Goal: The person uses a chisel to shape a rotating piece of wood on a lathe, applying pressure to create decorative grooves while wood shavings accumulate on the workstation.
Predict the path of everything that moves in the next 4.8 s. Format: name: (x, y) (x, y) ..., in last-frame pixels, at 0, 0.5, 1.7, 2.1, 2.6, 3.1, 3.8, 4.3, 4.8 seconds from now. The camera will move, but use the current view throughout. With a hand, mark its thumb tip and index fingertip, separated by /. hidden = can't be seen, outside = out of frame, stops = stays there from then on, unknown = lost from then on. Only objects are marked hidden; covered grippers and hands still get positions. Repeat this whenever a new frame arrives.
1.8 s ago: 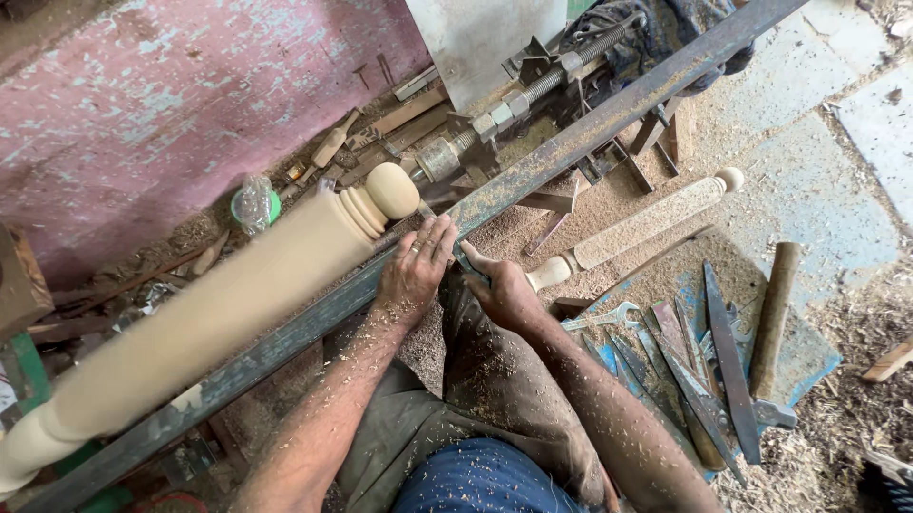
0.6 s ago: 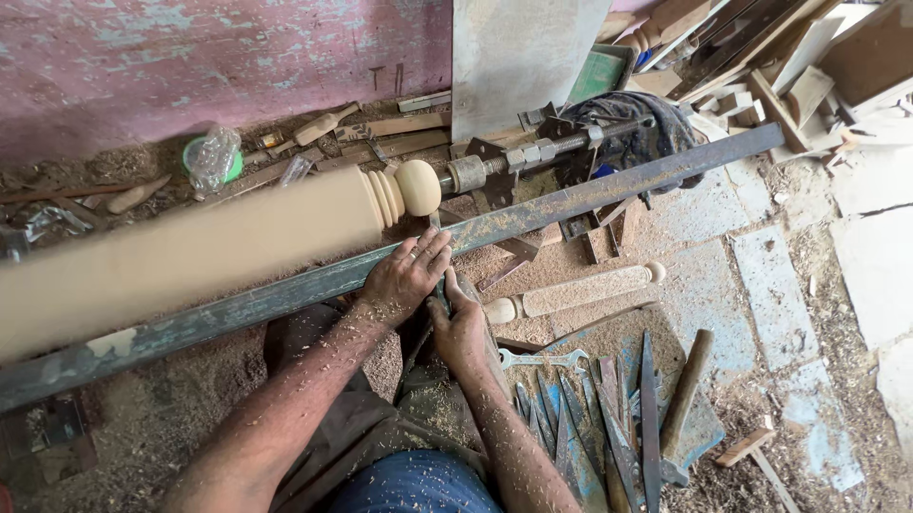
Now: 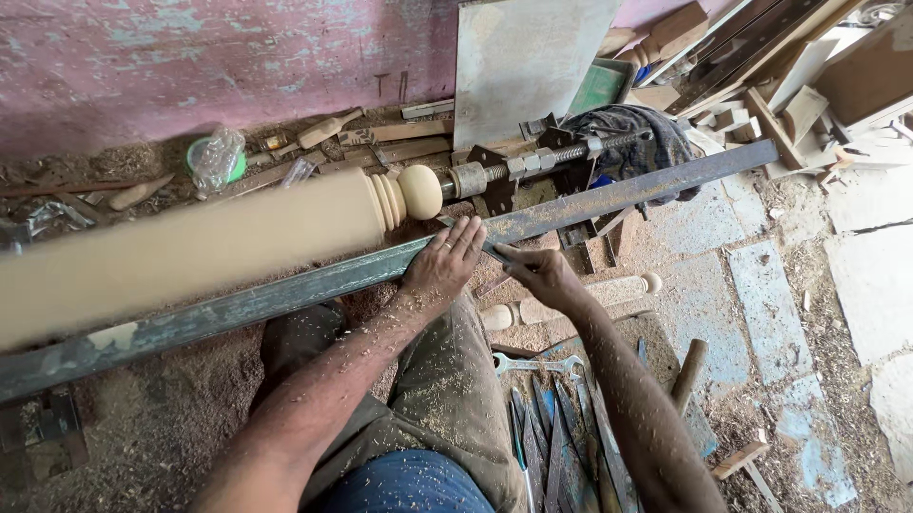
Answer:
flat metal chisel: (489, 248) (486, 246) (486, 259) (485, 262) (471, 268) (443, 273) (396, 294) (381, 291) (403, 293)
left hand: (464, 252)/(480, 224) (465, 256)/(473, 226) (469, 258)/(474, 229) (470, 260)/(472, 230) (459, 262)/(462, 234) (429, 275)/(441, 248) (384, 290)/(404, 267) (361, 287)/(391, 261) (380, 279)/(409, 259)
right hand: (506, 264)/(498, 245) (505, 263)/(496, 243) (495, 277)/(493, 256) (490, 281)/(491, 259) (474, 289)/(475, 265) (434, 299)/(448, 269) (383, 322)/(400, 278) (363, 320)/(387, 275) (398, 316)/(410, 279)

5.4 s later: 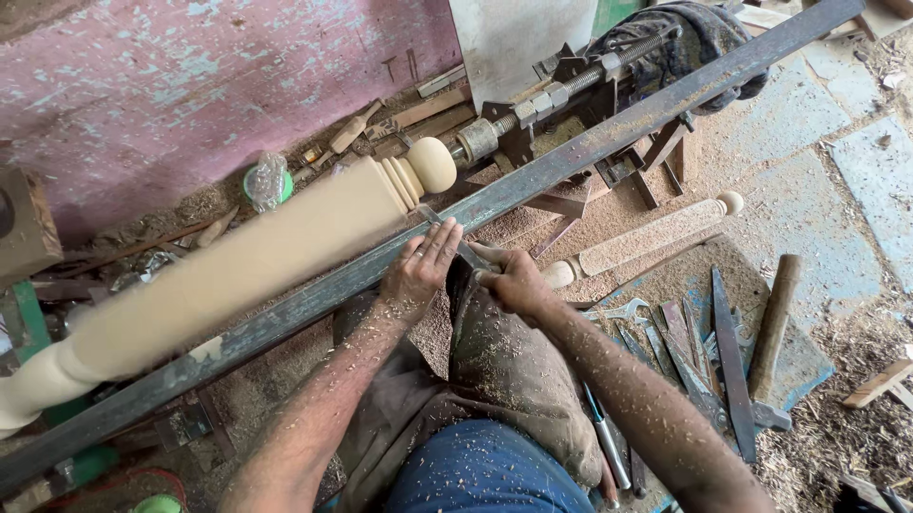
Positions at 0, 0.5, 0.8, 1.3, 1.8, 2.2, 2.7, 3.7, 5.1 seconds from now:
flat metal chisel: (468, 252) (443, 270) (432, 273) (460, 267) (474, 239) (473, 231) (455, 254) (462, 240) (437, 268)
left hand: (454, 253)/(457, 226) (421, 271)/(438, 248) (415, 270)/(432, 245) (435, 260)/(454, 237) (447, 245)/(463, 217) (443, 240)/(461, 206) (445, 250)/(448, 223) (429, 255)/(447, 228) (426, 263)/(438, 235)
right hand: (480, 276)/(469, 251) (445, 298)/(452, 260) (433, 301)/(441, 266) (468, 284)/(462, 252) (501, 254)/(486, 238) (494, 242)/(475, 230) (468, 273)/(457, 253) (474, 251)/(474, 230) (436, 291)/(441, 257)

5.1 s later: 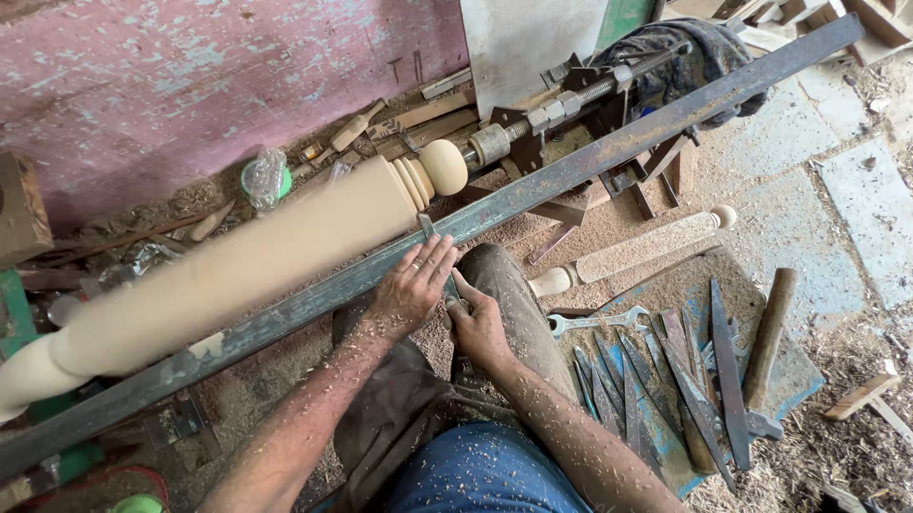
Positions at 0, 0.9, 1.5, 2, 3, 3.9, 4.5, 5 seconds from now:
flat metal chisel: (448, 279) (460, 275) (444, 280) (427, 282) (480, 256) (449, 282) (513, 273) (527, 300)
left hand: (438, 274)/(450, 247) (436, 272)/(451, 248) (430, 278)/(439, 250) (417, 280)/(432, 257) (452, 254)/(466, 235) (433, 283)/(447, 258) (517, 438)/(512, 426) (543, 450)/(546, 438)
right hand: (447, 302)/(452, 268) (470, 294)/(469, 264) (448, 303)/(451, 275) (424, 305)/(437, 275) (494, 275)/(480, 255) (451, 309)/(461, 270) (529, 316)/(530, 283) (539, 339)/(537, 299)

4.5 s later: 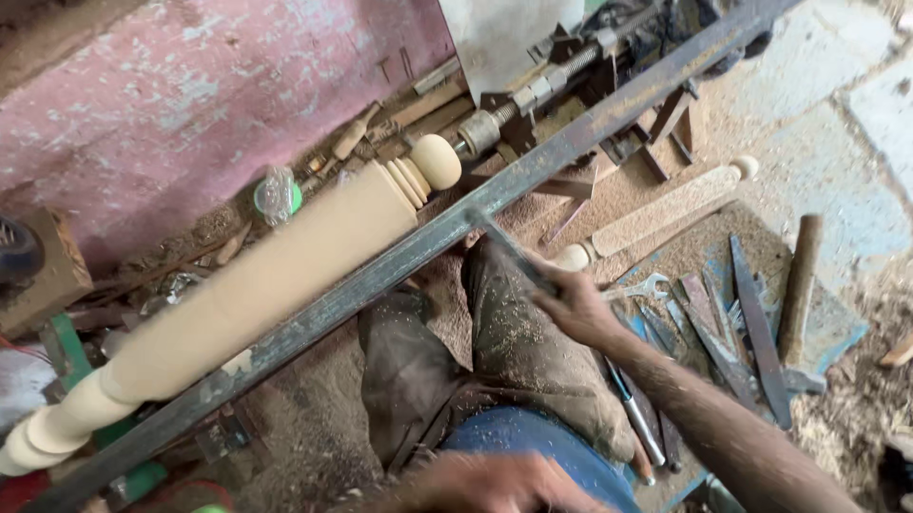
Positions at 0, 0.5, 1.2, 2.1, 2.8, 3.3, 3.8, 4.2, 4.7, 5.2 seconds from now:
flat metal chisel: (516, 256) (532, 281) (460, 276) (490, 242) (470, 260) (464, 266) (492, 217) (482, 238) (435, 269) (432, 275)
left hand: (527, 422)/(522, 409) (548, 431)/(552, 418) (444, 283)/(454, 260) (438, 267)/(473, 223) (451, 259)/(464, 232) (451, 261)/(463, 236) (460, 241)/(471, 205) (458, 242)/(466, 219) (430, 270)/(439, 247) (425, 274)/(438, 249)
right hand: (537, 298)/(535, 264) (548, 320)/(541, 280) (460, 298)/(467, 258) (499, 259)/(484, 232) (479, 280)/(477, 252) (478, 289)/(470, 263) (513, 227)/(493, 210) (501, 252)/(487, 247) (427, 300)/(439, 262) (421, 302)/(436, 264)

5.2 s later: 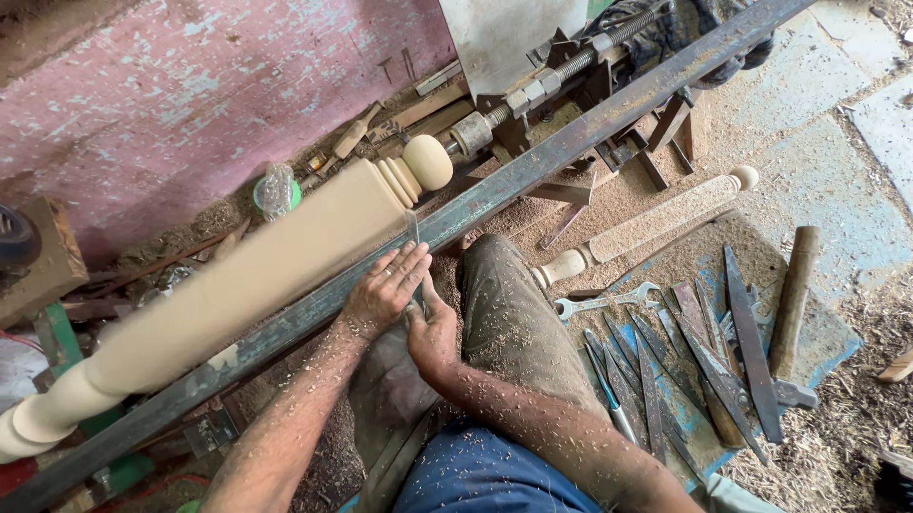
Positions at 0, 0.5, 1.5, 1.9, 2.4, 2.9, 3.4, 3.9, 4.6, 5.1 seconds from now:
flat metal chisel: (419, 279) (433, 280) (436, 273) (449, 274) (484, 248) (482, 242) (455, 257) (441, 259) (470, 253) (484, 244)
left hand: (413, 278)/(426, 254) (422, 270)/(436, 246) (423, 271)/(437, 240) (433, 269)/(446, 239) (452, 258)/(466, 224) (457, 243)/(474, 208) (441, 249)/(456, 219) (432, 260)/(447, 231) (441, 245)/(463, 221) (450, 246)/(467, 221)
right hand: (408, 306)/(424, 268) (431, 295)/(440, 257) (434, 302)/(445, 267) (449, 297)/(457, 261) (499, 271)/(486, 247) (506, 262)/(492, 232) (462, 285)/(461, 250) (437, 288)/(444, 257) (478, 278)/(476, 248) (497, 268)/(486, 242)

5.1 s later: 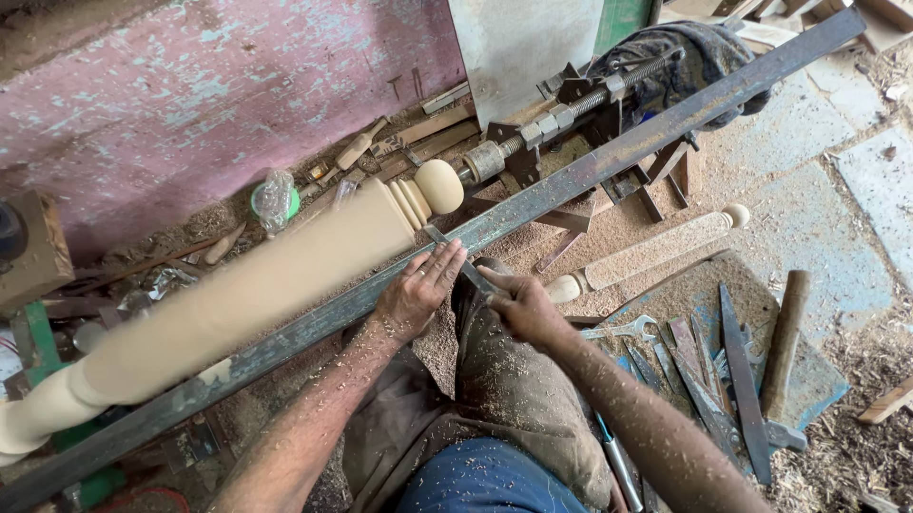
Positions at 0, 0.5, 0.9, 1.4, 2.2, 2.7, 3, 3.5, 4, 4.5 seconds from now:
flat metal chisel: (475, 276) (479, 268) (481, 269) (450, 293) (449, 298) (466, 285) (474, 272) (443, 290) (476, 273) (484, 266)
left hand: (441, 275)/(460, 252) (432, 273)/(462, 251) (434, 274)/(463, 251) (435, 284)/(450, 261) (427, 287)/(441, 261) (428, 280)/(446, 254) (433, 277)/(452, 248) (424, 276)/(440, 249) (442, 275)/(460, 244) (443, 268)/(465, 240)
right hand: (486, 303)/(477, 275) (503, 291)/(484, 262) (503, 296)/(486, 269) (453, 321)/(458, 282) (459, 327)/(460, 290) (484, 307)/(475, 278) (493, 293)/(482, 263) (444, 322)/(452, 289) (501, 289)/(486, 276) (507, 284)/(493, 270)

